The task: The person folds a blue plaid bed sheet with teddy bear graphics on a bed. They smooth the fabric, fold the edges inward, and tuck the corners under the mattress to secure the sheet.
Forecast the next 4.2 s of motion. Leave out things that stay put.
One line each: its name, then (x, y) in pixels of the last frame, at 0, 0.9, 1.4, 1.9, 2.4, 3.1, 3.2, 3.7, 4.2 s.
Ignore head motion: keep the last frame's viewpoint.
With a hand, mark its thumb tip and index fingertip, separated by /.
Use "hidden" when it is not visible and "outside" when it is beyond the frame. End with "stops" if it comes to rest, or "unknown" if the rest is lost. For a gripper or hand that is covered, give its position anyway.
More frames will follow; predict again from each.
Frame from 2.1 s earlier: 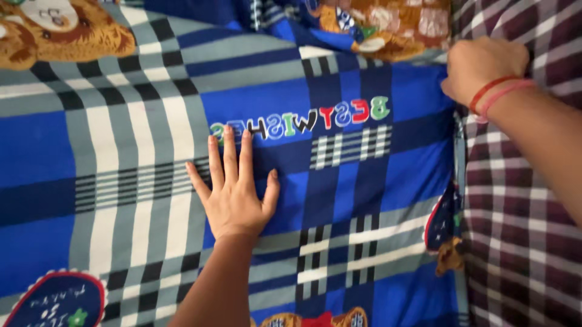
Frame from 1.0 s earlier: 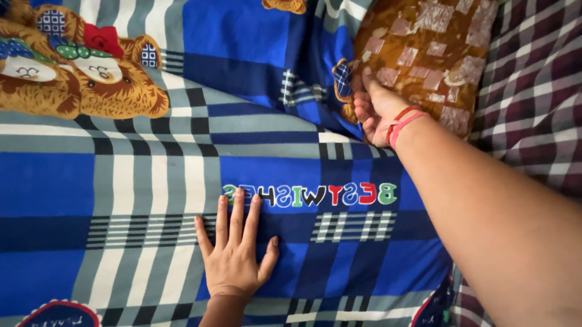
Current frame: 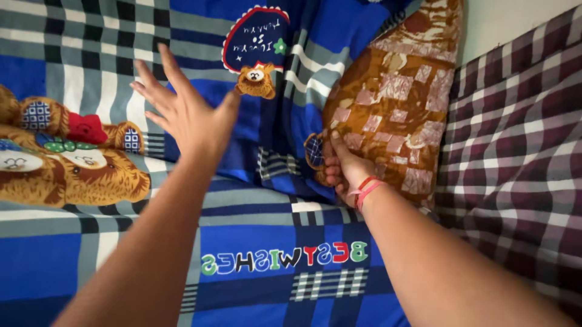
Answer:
blue plaid bed sheet with teddy bears: (214, 177) (207, 111) (210, 104) (195, 77) (174, 57) (180, 66) (181, 69) (192, 85) (190, 70)
left hand: (240, 92)/(158, 41) (240, 101)/(138, 71) (241, 104)/(140, 71) (240, 107)/(138, 74) (244, 106)/(140, 73) (243, 108)/(139, 74) (243, 108)/(138, 73) (239, 111)/(137, 76) (237, 118)/(135, 80)
right hand: (333, 132)/(329, 162) (336, 137)/(334, 170) (336, 139)/(333, 172) (338, 143)/(330, 174) (317, 48)/(302, 65) (383, 36)/(378, 40) (385, 37)/(379, 40) (383, 34)/(378, 42) (384, 45)/(378, 54)

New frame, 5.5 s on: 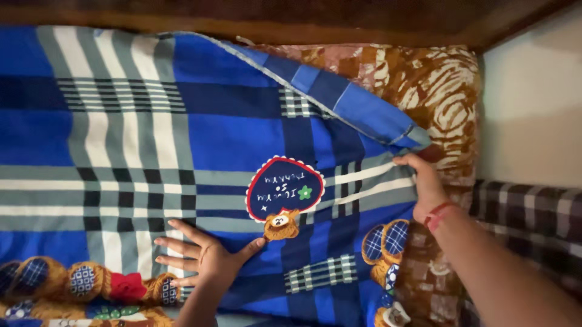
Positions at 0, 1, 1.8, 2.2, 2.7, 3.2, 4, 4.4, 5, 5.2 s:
blue plaid bed sheet with teddy bears: (209, 182) (292, 277) outside outside outside outside outside outside outside outside
left hand: (263, 241)/(168, 224) (396, 307)/(373, 257) outside outside outside outside outside outside outside outside
right hand: (400, 158)/(393, 161) (491, 165)/(508, 157) (538, 321)/(517, 300) outside/(534, 312) outside/(540, 317) (503, 321)/(521, 321) outside/(513, 315) outside outside outside

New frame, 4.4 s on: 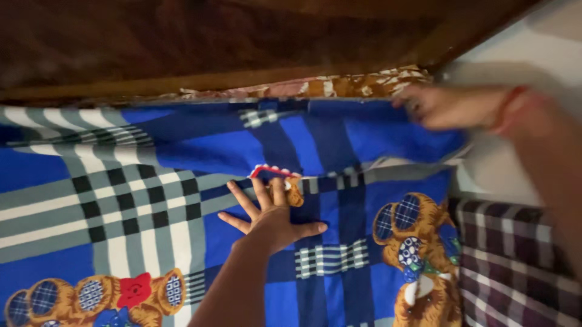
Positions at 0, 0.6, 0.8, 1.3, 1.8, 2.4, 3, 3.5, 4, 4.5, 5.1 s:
blue plaid bed sheet with teddy bears: (232, 204) (234, 193) (235, 190) (240, 190) (239, 190) (244, 190) (242, 192) (243, 192) (231, 191) (237, 199) (214, 224)
left hand: (328, 230)/(276, 176) (328, 230)/(278, 178) (328, 229)/(275, 166) (328, 230)/(274, 166) (329, 230)/(274, 166) (329, 230)/(275, 167) (329, 232)/(275, 167) (328, 231)/(275, 166) (299, 189)/(264, 167) (277, 120)/(238, 86) (172, 206)/(91, 180)
right hand: (418, 131)/(397, 107) (419, 74)/(425, 77) (424, 56)/(427, 53) (398, 89)/(391, 76) (461, 116)/(456, 106) (463, 123)/(468, 121) (437, 108)/(448, 86) (379, 97)/(384, 78) (394, 95)/(383, 85) (396, 92)/(386, 82) (397, 88)/(389, 75)

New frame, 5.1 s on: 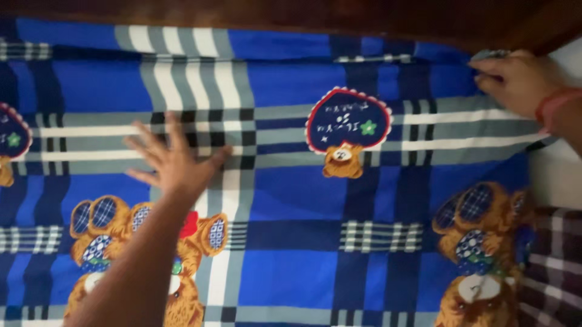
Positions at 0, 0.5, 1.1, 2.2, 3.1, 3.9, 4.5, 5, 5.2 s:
blue plaid bed sheet with teddy bears: (264, 182) (246, 180) (211, 154) (222, 162) (79, 147) outside outside outside outside
left hand: (231, 154)/(167, 114) (219, 172)/(133, 147) (215, 169)/(125, 147) (219, 172)/(132, 149) (201, 164)/(125, 145) outside outside outside outside
right hand: (477, 80)/(470, 67) (373, 82)/(368, 70) (248, 68)/(250, 54) (410, 70)/(406, 60) (169, 58)/(171, 46) (167, 74)/(156, 50) (34, 59)/(34, 37) outside outside

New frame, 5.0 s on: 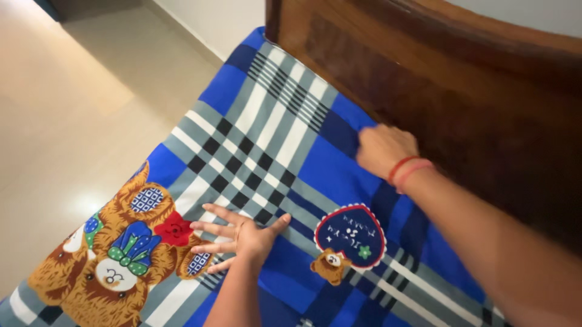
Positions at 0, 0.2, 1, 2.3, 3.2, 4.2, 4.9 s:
blue plaid bed sheet with teddy bears: (268, 209) (264, 209) (236, 218) (232, 207) (250, 184) (251, 166) (264, 176)
left hand: (293, 212)/(203, 205) (293, 216)/(204, 208) (288, 221)/(200, 212) (289, 219)/(203, 213) (219, 134)/(188, 112) (218, 133)/(192, 115) (217, 135)/(193, 115)
right hand: (370, 151)/(370, 149) (329, 129)/(326, 97) (252, 102)/(259, 118) (259, 112)/(266, 134) (258, 104)/(267, 128) stops

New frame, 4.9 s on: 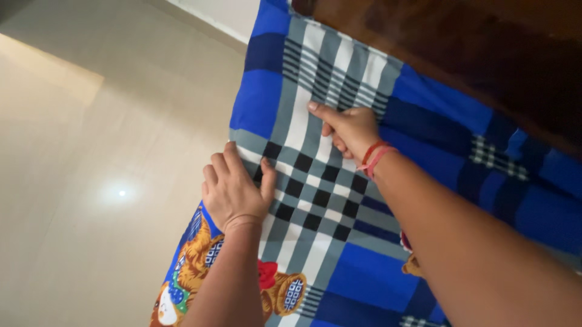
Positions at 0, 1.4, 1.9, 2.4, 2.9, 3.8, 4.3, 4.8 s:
blue plaid bed sheet with teddy bears: (341, 200) (340, 213) (372, 220) (375, 241) (372, 248) (402, 216) (381, 212) (368, 207)
left hand: (266, 160)/(230, 144) (269, 162)/(243, 125) (271, 156)/(246, 117) (266, 160)/(239, 121) (266, 160)/(242, 121) (249, 56)/(237, 32) (284, 10)/(281, 15) (269, 4)/(256, 9)
right hand: (310, 105)/(329, 133) (309, 105)/(327, 131) (323, 125)/(322, 160) (329, 136)/(323, 166) (330, 137)/(323, 169) (331, 138)/(319, 169) (454, 107)/(443, 122) (471, 132)/(457, 135)

